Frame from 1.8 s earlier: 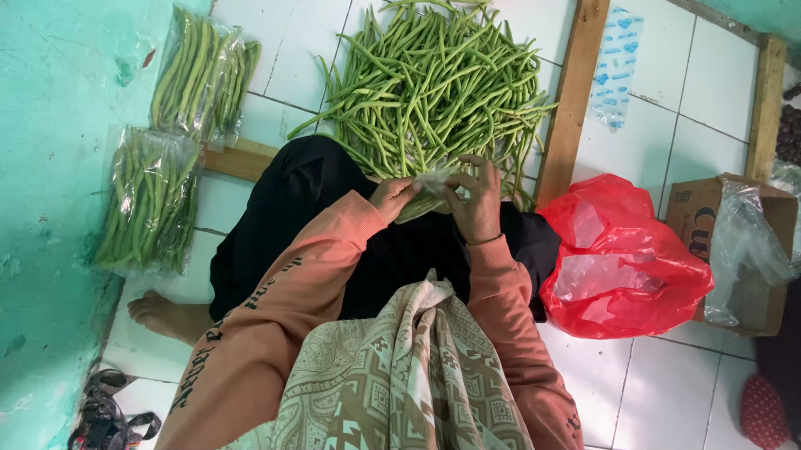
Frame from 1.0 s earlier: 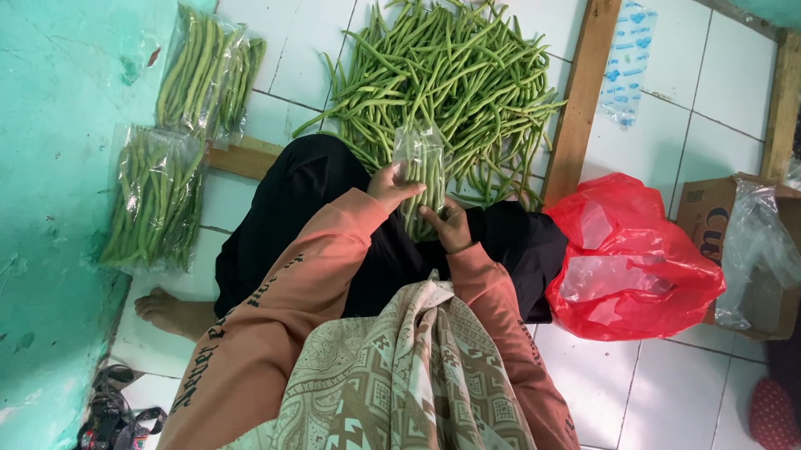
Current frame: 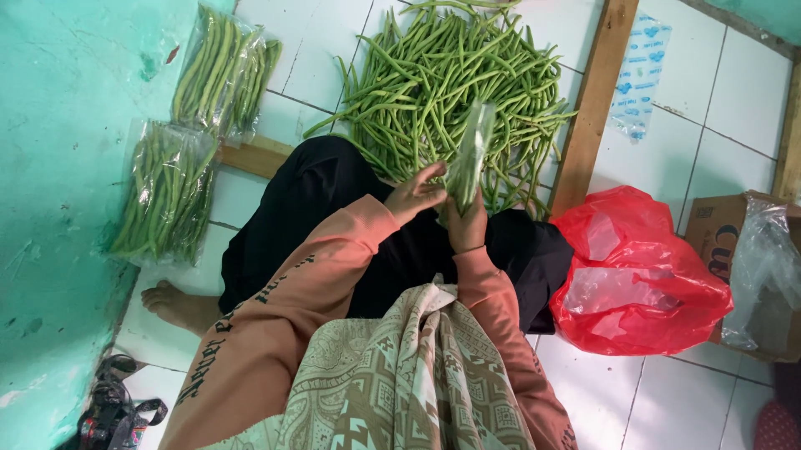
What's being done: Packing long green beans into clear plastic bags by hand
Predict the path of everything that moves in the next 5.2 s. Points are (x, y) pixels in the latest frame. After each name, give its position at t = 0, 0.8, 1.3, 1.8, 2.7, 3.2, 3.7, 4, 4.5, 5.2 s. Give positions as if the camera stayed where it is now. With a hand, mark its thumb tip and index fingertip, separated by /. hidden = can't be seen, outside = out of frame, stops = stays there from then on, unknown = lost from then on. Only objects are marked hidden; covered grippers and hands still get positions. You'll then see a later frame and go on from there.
clear bag filled with green beans: (469, 156) (444, 194) (498, 180) (539, 178) (506, 216) (506, 198) (477, 217) (473, 210) (506, 192) (466, 207)
left hand: (444, 188)/(442, 161) (436, 188)/(444, 181) (456, 221)/(460, 219) (461, 207)/(462, 195) (466, 227)/(463, 224) (477, 240)/(468, 186) (463, 237)/(453, 178) (451, 222)/(445, 215) (473, 240)/(461, 181) (443, 256)/(455, 225)
right hand: (448, 193)/(475, 173) (448, 195)/(470, 173) (542, 149)/(530, 153) (592, 153)/(610, 122) (512, 175)/(531, 167) (572, 177)/(556, 153) (542, 185)/(515, 157) (538, 186)/(509, 149) (526, 186)/(527, 167) (506, 198)/(504, 172)

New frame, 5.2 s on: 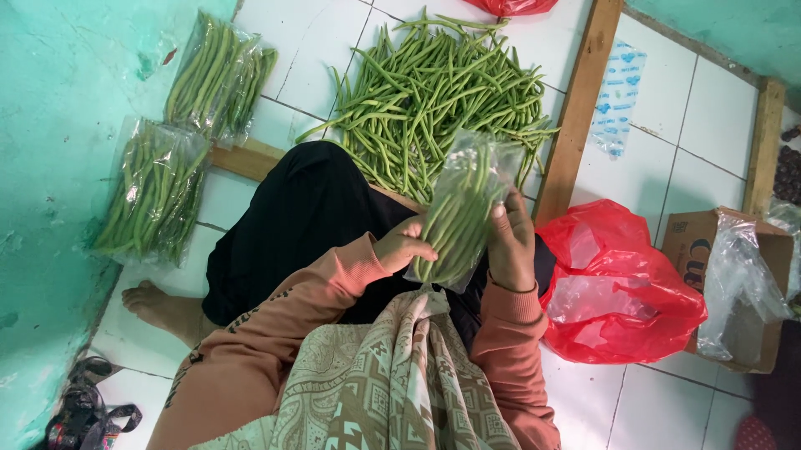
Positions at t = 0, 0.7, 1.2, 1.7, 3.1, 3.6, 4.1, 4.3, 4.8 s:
clear bag filled with green beans: (462, 210) (404, 194) (149, 197) (147, 198) (175, 198) stops
left hand: (438, 259)/(450, 230) (353, 244)/(350, 199) (134, 253)/(90, 264) (180, 242)/(127, 230) (404, 220)/(407, 201) (509, 248)/(523, 232) (629, 388)/(630, 391) (631, 405)/(612, 411) (524, 251)/(544, 217)
right hand: (499, 203)/(497, 179) (457, 156)/(453, 151) (184, 154)/(201, 119) (185, 216)/(155, 192) (449, 223)/(447, 216) stops

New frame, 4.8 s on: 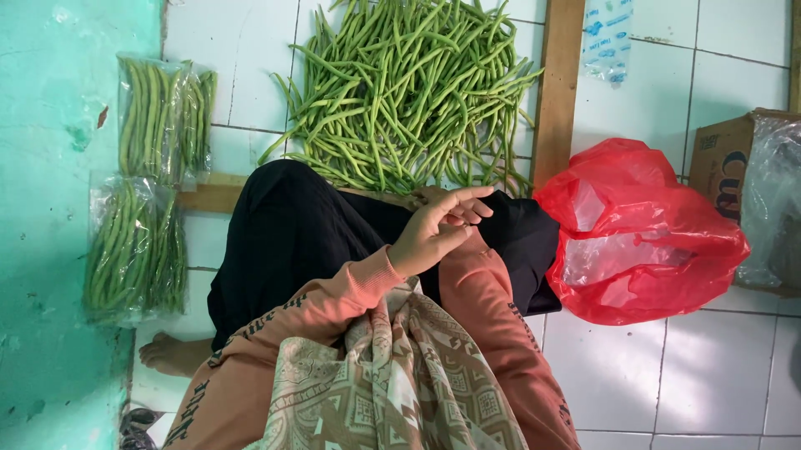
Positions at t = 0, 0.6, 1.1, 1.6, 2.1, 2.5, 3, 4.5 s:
empty clear plastic bag: hidden hidden hidden hidden hidden (622, 254) (627, 253) (492, 243)
left hand: (471, 230)/(486, 188) (459, 219)/(472, 182) (468, 222)/(461, 224) (527, 258)/(546, 232) (534, 285)/(554, 257) (538, 280)/(561, 261) (537, 282)/(551, 264) (437, 208)/(437, 206)
right hand: (419, 202)/(418, 192) (431, 210)/(429, 197) (436, 196)/(435, 182) (572, 230)/(581, 226) (580, 252)/(612, 247) (589, 250)/(592, 253) (602, 250)/(607, 255) (555, 250)/(560, 249)

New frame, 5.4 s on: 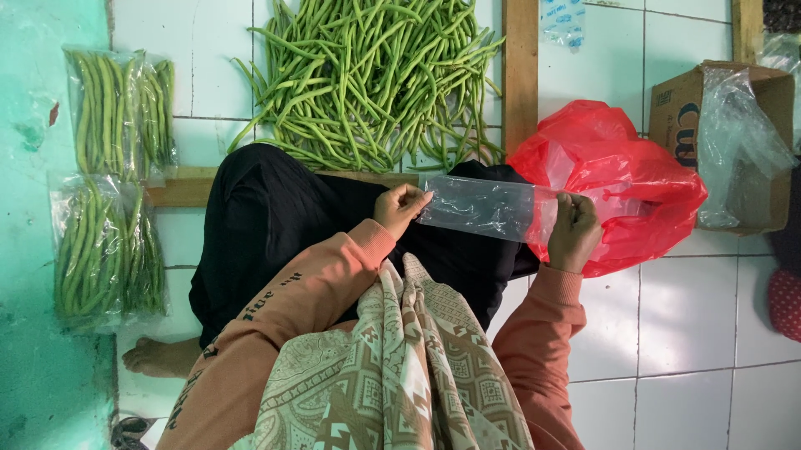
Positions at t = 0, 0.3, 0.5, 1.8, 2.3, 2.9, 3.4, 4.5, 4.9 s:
empty clear plastic bag: (486, 209) (477, 200) (491, 198) (641, 226) (612, 205) hidden hidden hidden hidden
pile of loose green beans: (370, 79) (370, 79) (370, 79) (370, 79) (370, 79) (370, 79) (375, 59) stops
left hand: (430, 194)/(423, 197) (438, 211)/(432, 209) (429, 216)/(428, 209) (386, 151)/(389, 151) (305, 115)/(293, 99) (285, 78)/(246, 85) (357, 63)/(322, 30) (433, 79)/(421, 48) (427, 73)/(420, 38)
right hand: (565, 194)/(563, 198) (477, 203)/(507, 168) (410, 238)/(425, 195) (635, 234)/(638, 230) (589, 188)/(629, 202) (505, 55)/(526, 52) (476, 54)/(493, 60) (450, 41)/(468, 47) (446, 39)/(460, 38)

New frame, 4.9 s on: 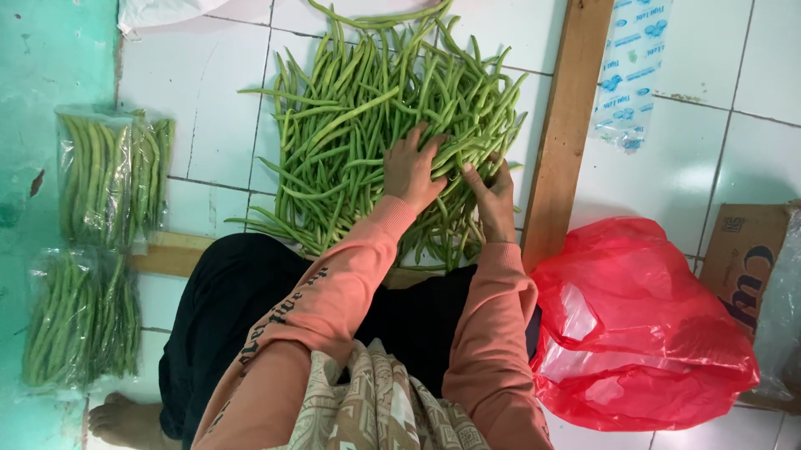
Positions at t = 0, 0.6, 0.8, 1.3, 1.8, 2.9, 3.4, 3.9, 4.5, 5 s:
pile of loose green beans: (390, 140) (405, 137) (404, 143) (397, 142) (400, 142) (400, 142) (404, 146) (401, 152) (404, 134) (397, 135)
left hand: (444, 176)/(441, 138) (456, 222)/(458, 195) (478, 250)/(484, 227) (405, 169)/(367, 120) (420, 148)/(397, 88) (403, 123)/(378, 85) (436, 55)/outside (444, 68)/(417, 32) (364, 79)/(357, 75) (363, 130)/(378, 76)
right hand: (466, 161)/(488, 148) (493, 192)/(501, 157) (502, 170)/(506, 156) (459, 176)/(473, 145) (497, 173)/(527, 143) (514, 162)/(520, 152) (515, 159)/(521, 151) (518, 158)/(522, 151) (511, 154)/(514, 147) (506, 156)/(511, 148)

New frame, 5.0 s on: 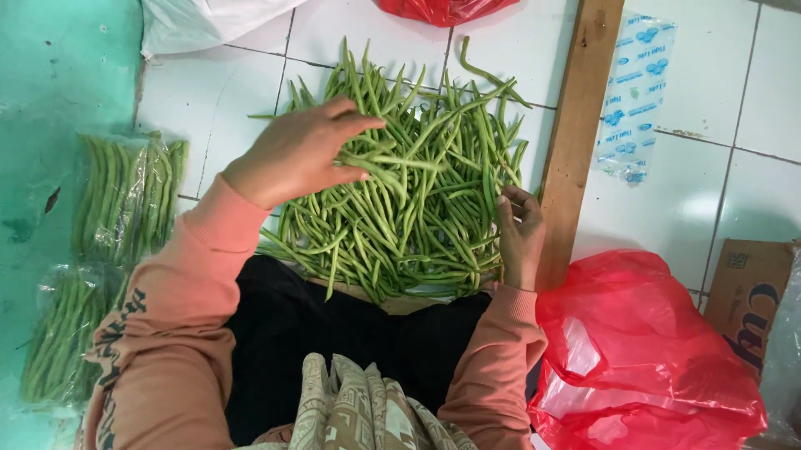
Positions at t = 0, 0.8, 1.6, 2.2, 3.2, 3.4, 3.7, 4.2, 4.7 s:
pile of loose green beans: (394, 177) (397, 182) (399, 192) (396, 197) (398, 192) (393, 187) (388, 184) (391, 179) (396, 184)
left hand: (360, 174)/(377, 123) (488, 136)/(499, 65) (462, 178)/(444, 147) (399, 213)/(408, 197) (376, 237)/(360, 160) (361, 234)/(327, 164) (364, 216)/(329, 152) (352, 185)/(326, 132) (386, 187)/(335, 127)
right hand: (504, 196)/(509, 188) (503, 203)/(506, 192) (503, 209)/(507, 199) (485, 212)/(495, 198) (493, 201)/(507, 185) (415, 227)/(453, 179) (405, 241)/(427, 180) (451, 206)/(483, 182) (460, 196)/(504, 179)

